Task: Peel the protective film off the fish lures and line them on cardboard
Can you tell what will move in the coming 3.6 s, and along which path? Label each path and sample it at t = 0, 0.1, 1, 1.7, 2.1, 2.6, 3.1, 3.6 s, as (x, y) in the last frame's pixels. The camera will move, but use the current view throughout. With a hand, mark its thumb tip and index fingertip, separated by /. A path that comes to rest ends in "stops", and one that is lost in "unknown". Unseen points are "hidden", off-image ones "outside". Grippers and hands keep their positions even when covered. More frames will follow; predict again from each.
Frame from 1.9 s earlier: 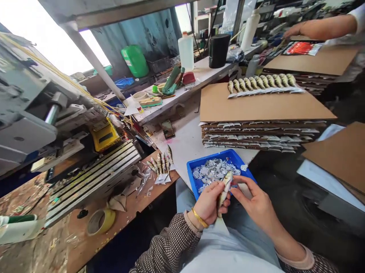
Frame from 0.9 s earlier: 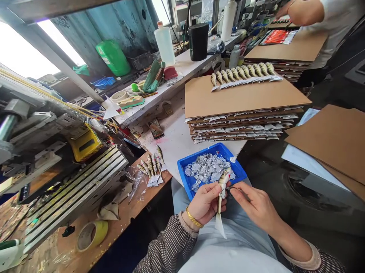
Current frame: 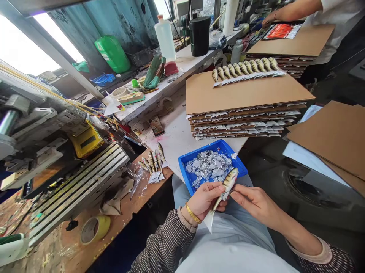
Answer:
striped fish lure: (225, 189) (225, 189) (225, 182) (222, 179) (225, 184) (225, 184) (225, 183) (219, 176)
small white-handled blade tool: (238, 193) (238, 194) (238, 193) (238, 193) (239, 194) (239, 195) (238, 196) (239, 182)
left hand: (227, 188)/(229, 193) (228, 188)/(229, 193) (228, 183)/(229, 188) (227, 183)/(227, 178) (227, 186)/(227, 180) (228, 187)/(227, 183) (228, 186)/(227, 182) (221, 176)/(221, 175)
right hand: (232, 194)/(236, 205) (232, 194)/(236, 205) (225, 196)/(226, 200) (223, 194)/(229, 198) (223, 194)/(233, 201) (223, 196)/(241, 202) (223, 198)/(240, 204) (227, 187)/(231, 180)

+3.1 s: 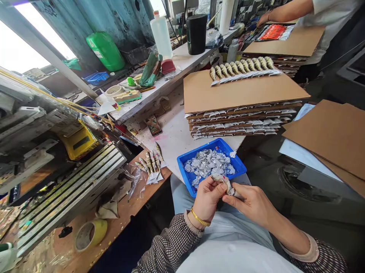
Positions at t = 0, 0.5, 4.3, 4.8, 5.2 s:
striped fish lure: (225, 182) (219, 175) (207, 73) stops
striped fish lure: (159, 152) (159, 152) (162, 146) (168, 148) (161, 152)
small white-handled blade tool: (238, 194) (239, 180) hidden hidden hidden
left hand: (229, 185)/(228, 181) (222, 175)/(221, 174) (159, 149)/(160, 149) (167, 151)/(164, 152) (166, 143)/(165, 145)
right hand: (223, 197)/(240, 202) (228, 185)/(231, 178) unknown

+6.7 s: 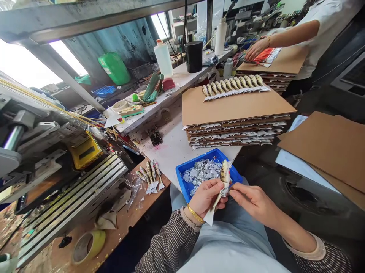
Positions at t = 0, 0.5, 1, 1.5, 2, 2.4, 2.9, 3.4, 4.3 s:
striped fish lure: (224, 182) (224, 180) (223, 180) (222, 178) (224, 176) (223, 176) (223, 177) (221, 180) (217, 174)
left hand: (226, 185)/(228, 187) (227, 180)/(226, 184) (225, 179)/(225, 178) (225, 181)/(223, 178) (227, 178)/(224, 175) (225, 177)/(224, 175) (225, 178)/(222, 177) (223, 179)/(220, 180) (218, 172)/(217, 171)
right hand: (231, 192)/(237, 203) (227, 194)/(235, 200) (226, 192)/(239, 200) (222, 190)/(238, 197) (222, 190)/(239, 196) (223, 188)/(240, 194) (222, 191)/(240, 197) (231, 186)/(231, 183) (229, 184)/(228, 190)

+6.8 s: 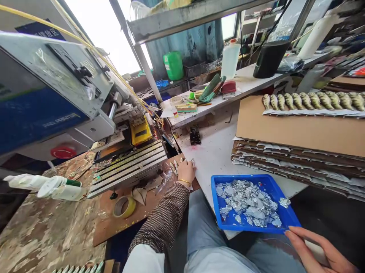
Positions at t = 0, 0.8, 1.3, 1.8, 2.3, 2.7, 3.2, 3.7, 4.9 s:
striped fish lure: (193, 164) (195, 166) (253, 204) (293, 230) (296, 234) (296, 233) (301, 235) (300, 232) (301, 229)
small white-handled blade tool: hidden hidden (295, 236) (301, 240) (300, 246) (300, 246) (300, 250) (301, 248) (303, 246)
left hand: (194, 167)/(191, 165) (197, 171)/(197, 169) (245, 194)/(243, 195) (279, 224)/(277, 226) (283, 232)/(275, 234) (283, 233)/(279, 235) (285, 235)/(278, 236) (287, 234)/(276, 235) (287, 233)/(276, 234)

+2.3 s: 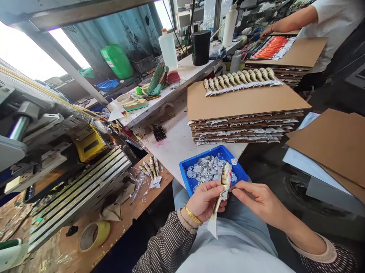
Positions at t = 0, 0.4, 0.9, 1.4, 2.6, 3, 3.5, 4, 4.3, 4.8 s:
left hand: (226, 188)/(225, 192) (226, 188)/(227, 191) (227, 189)/(227, 193) (228, 188)/(226, 192) (228, 187)/(226, 191) (229, 187)/(227, 191) (231, 184)/(228, 187) (233, 186)/(231, 188) (233, 183)/(231, 183) (231, 183)/(227, 182)
right hand: (233, 191)/(236, 200) (233, 191)/(234, 200) (233, 193)/(239, 205) (234, 194)/(239, 205) (234, 190)/(240, 202) (234, 193)/(240, 204) (230, 197)/(238, 205) (230, 198)/(238, 205) (232, 196)/(240, 205) (228, 191)/(238, 198)

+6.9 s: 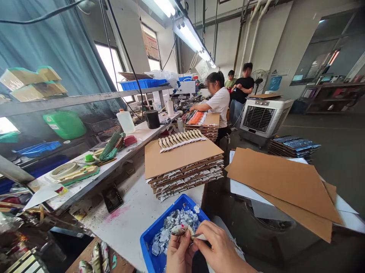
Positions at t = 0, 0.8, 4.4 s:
striped fish lure: (185, 230) (174, 226) (157, 152)
small white-handled blade tool: (201, 237) (211, 218) hidden
left hand: (192, 233)/(184, 230) (173, 220)/(168, 219) outside
right hand: (199, 239)/(199, 242) (202, 216)/(203, 219) unknown

